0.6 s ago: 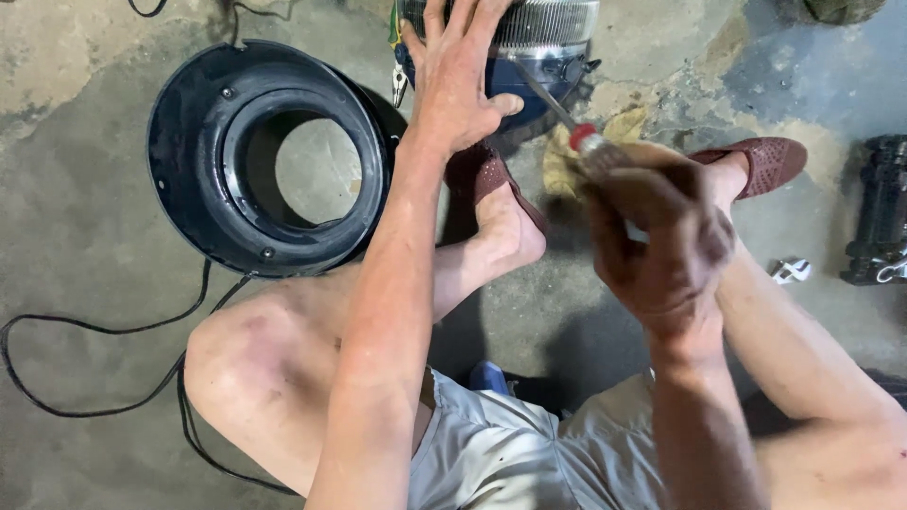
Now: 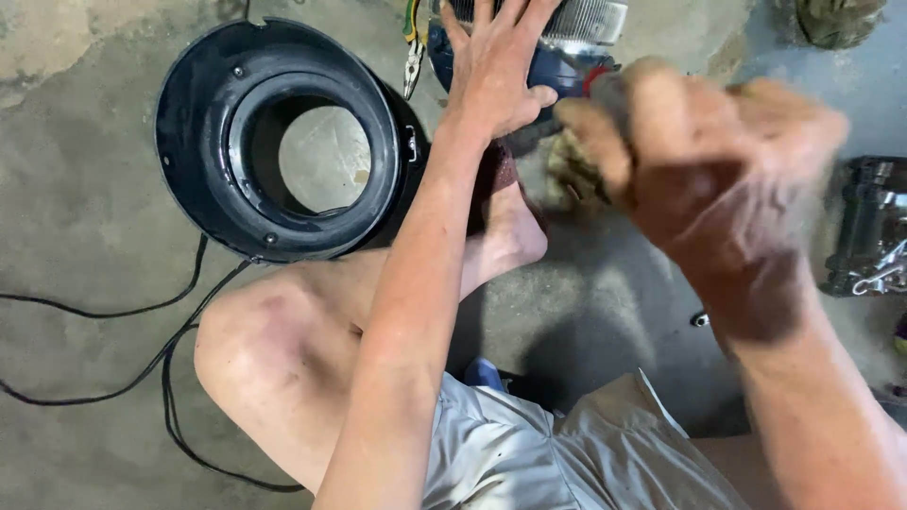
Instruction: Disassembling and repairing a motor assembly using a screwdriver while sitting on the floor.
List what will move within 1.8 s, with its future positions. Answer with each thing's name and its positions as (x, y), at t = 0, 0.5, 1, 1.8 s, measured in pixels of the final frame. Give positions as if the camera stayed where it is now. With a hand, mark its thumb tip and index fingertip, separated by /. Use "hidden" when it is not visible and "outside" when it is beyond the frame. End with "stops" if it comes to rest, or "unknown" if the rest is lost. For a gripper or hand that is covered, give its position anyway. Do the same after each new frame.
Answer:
screwdriver with clear handle and red collar: (595, 84) (611, 71) (647, 68) (665, 253)
blue motor assembly with ribbed metal ring: (524, 50) (525, 40) (519, 41) (559, 97)
left hand: (545, 94)/outside (556, 88)/outside (532, 93)/(478, 13) (574, 184)/(595, 121)
right hand: (582, 83)/(639, 88) (598, 63)/(674, 68) (665, 89)/(749, 44) (691, 293)/(713, 275)

